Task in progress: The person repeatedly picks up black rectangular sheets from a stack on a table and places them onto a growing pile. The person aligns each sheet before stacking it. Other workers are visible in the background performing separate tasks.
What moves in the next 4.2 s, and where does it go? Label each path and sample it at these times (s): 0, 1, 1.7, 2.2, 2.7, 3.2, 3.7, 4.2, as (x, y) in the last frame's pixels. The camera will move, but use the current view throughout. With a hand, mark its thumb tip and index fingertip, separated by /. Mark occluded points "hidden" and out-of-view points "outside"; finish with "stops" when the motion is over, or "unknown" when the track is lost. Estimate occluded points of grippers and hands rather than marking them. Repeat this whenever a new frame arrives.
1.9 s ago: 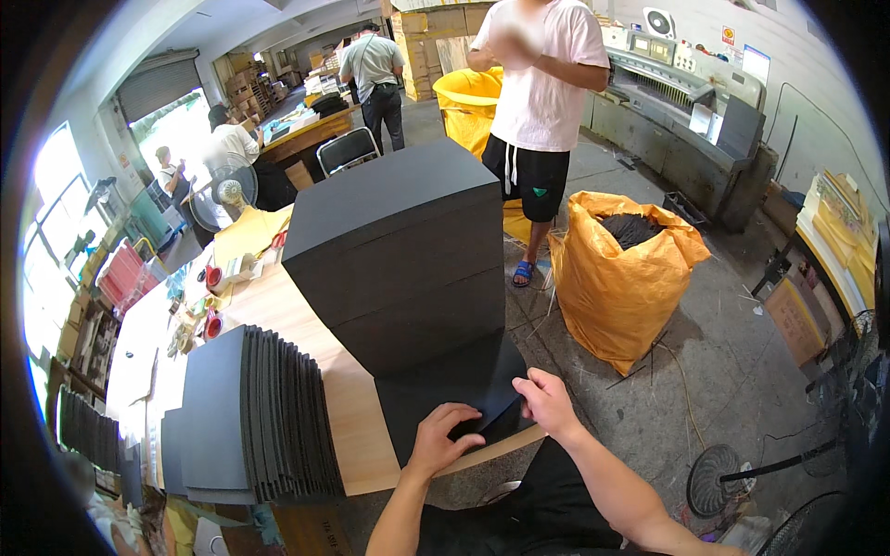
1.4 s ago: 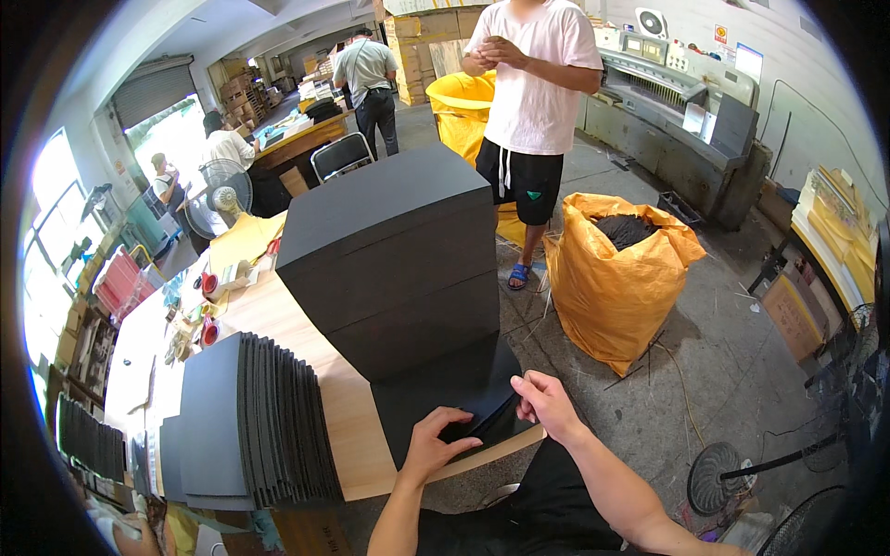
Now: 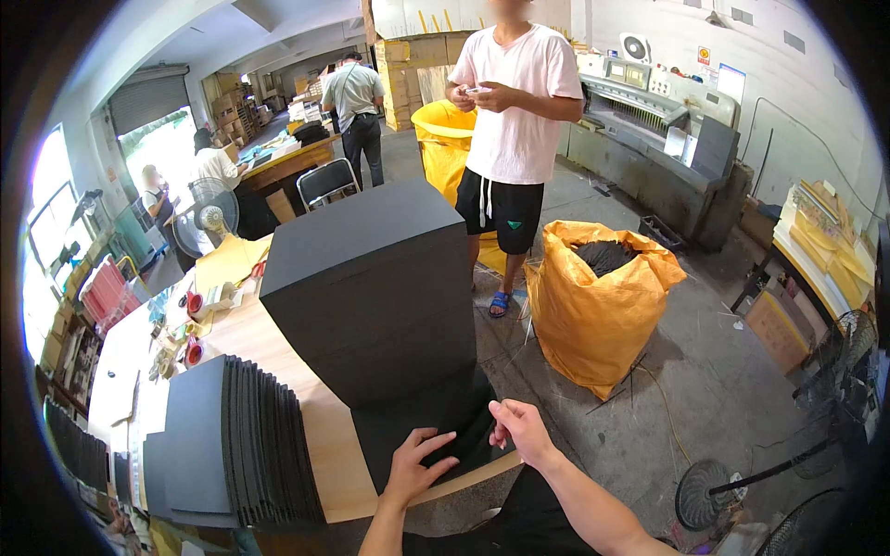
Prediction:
batch of black sheets: (423, 428) (422, 429) (449, 427) (445, 448) (170, 444) (198, 441) stops
left hand: (455, 460)/(449, 434) (470, 469)/(473, 454) (420, 515)/(405, 500) (404, 493)/(413, 493) (194, 520)/(191, 508) (194, 504)/(205, 497) (246, 541)/(270, 543) (411, 488)/(374, 470)
right hand: (488, 408)/(499, 429) (475, 483)/(468, 461) (474, 477)/(469, 460) (474, 481)/(471, 459) (472, 470)/(464, 450) (473, 474)/(465, 452) (495, 456)/(508, 422) (506, 429)/(506, 412)

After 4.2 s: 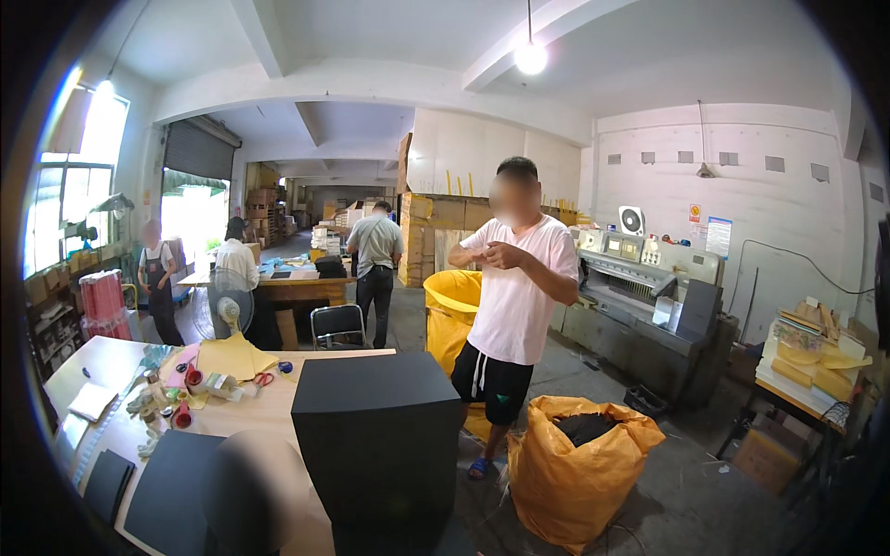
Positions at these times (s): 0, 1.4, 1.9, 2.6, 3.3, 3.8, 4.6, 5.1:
right hand: outside/(476, 553) outside/(476, 553) outside/(477, 554) outside/(481, 554) (459, 547)/outside (463, 540)/(470, 554) stops

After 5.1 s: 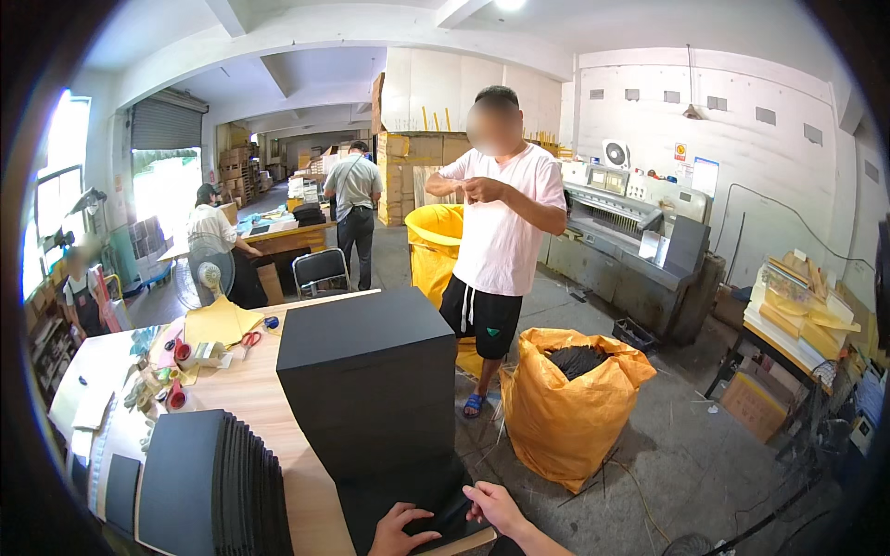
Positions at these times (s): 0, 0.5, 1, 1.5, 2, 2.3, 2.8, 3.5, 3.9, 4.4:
batch of black sheets: (405, 505) (403, 503) (404, 502) (405, 501) (407, 501) (408, 500) (416, 507) (322, 536) (172, 473) (180, 471)
left hand: (442, 534)/(431, 517) (438, 535)/(429, 509) (433, 528)/(431, 513) (437, 534)/(431, 514) (440, 539)/(433, 512) (441, 539)/(440, 514) outside/(361, 554) outside (161, 519)/(168, 516) (154, 536)/outside
right hand: (464, 488)/(473, 503) (477, 482)/(478, 507) (460, 492)/(474, 508) (465, 489)/(475, 506) (465, 488)/(474, 507) (455, 546)/(455, 535) (449, 555)/(445, 539) (448, 547)/(442, 531) (450, 547)/(442, 531) (473, 539)/(475, 518)

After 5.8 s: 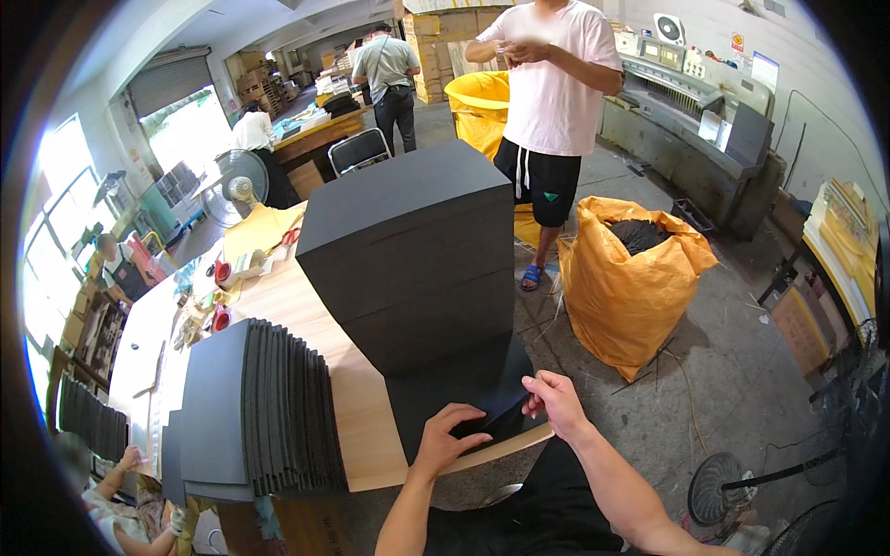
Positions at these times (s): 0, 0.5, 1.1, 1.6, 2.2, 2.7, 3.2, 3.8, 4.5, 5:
batch of black sheets: (458, 395) (456, 396) (458, 395) (460, 395) (459, 396) (472, 411) (459, 425) (206, 415) (211, 407) (211, 407)
left hand: (490, 439)/(482, 414) (490, 436)/(485, 410) (493, 440)/(487, 409) (491, 438)/(488, 411) (490, 443)/(498, 419) (428, 483)/(421, 473) (421, 480)/(425, 480) (208, 478)/(222, 470) (479, 427)/(478, 421) (481, 425)/(480, 414)
right hand: (527, 377)/(536, 396) (523, 377)/(533, 396) (523, 377)/(532, 398) (521, 379)/(532, 398) (504, 460)/(497, 437) (502, 459)/(498, 439) (505, 458)/(500, 434) (500, 452)/(497, 429) (545, 413)/(560, 416) (520, 385)/(538, 401)

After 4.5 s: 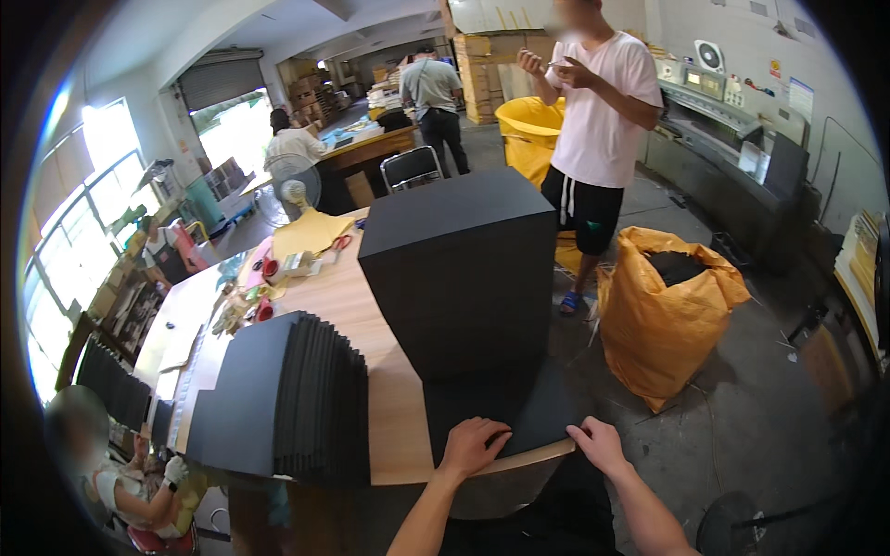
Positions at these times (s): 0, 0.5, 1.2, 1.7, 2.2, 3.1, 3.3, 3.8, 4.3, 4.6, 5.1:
batch of black sheets: (498, 410) (491, 406) (488, 402) (487, 403) (488, 402) (491, 402) (490, 406) (492, 413) (498, 436) (384, 442) (240, 384)
left hand: (505, 435)/(505, 429) (507, 434)/(508, 424) (509, 439)/(505, 417) (513, 449)/(509, 416) (514, 448)/(514, 419) (512, 450)/(508, 424) (512, 448)/(509, 421) (429, 469)/(435, 449) (451, 488)/(459, 488) (351, 512)/(350, 514) (225, 436)/(237, 435)
right hand: (569, 430)/(582, 435) (549, 399)/(563, 416) (550, 392)/(557, 414) (551, 391)/(558, 411) (549, 392)/(558, 410) (555, 394)/(559, 415) (553, 431)/(560, 430) (522, 471)/(518, 449) (524, 475)/(522, 453) (522, 470)/(520, 442) (520, 469)/(519, 440)

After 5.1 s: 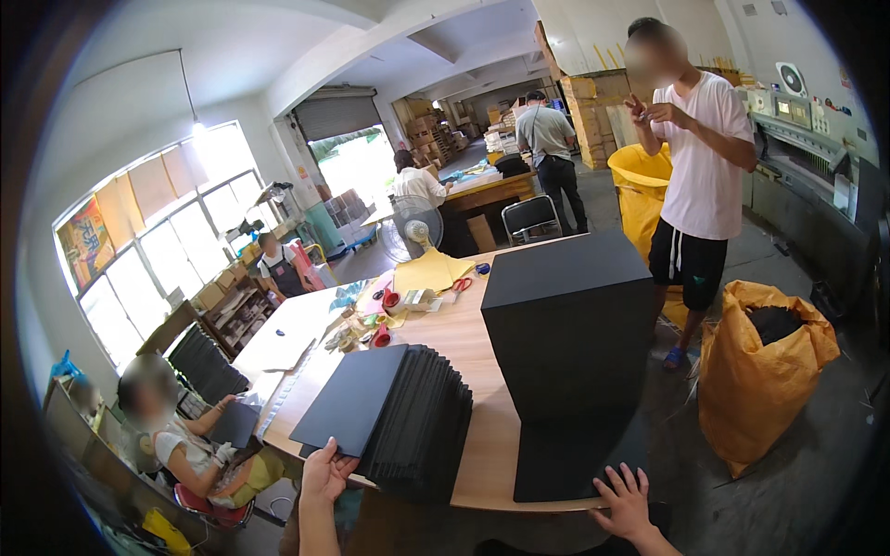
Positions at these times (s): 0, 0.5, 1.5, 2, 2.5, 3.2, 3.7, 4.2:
left hand: (327, 437)/(338, 438) (400, 478)/(421, 500) (589, 492)/(590, 471) (591, 493)/(596, 469) (590, 483)/(595, 461) (590, 492)/(595, 464) stops
right hand: (591, 513)/(596, 485) (643, 487)/(655, 488) (634, 449)/(636, 463) (635, 447)/(636, 464) (632, 451)/(634, 469) (635, 453)/(637, 470) (634, 451)/(635, 467) (636, 475)/(642, 478)

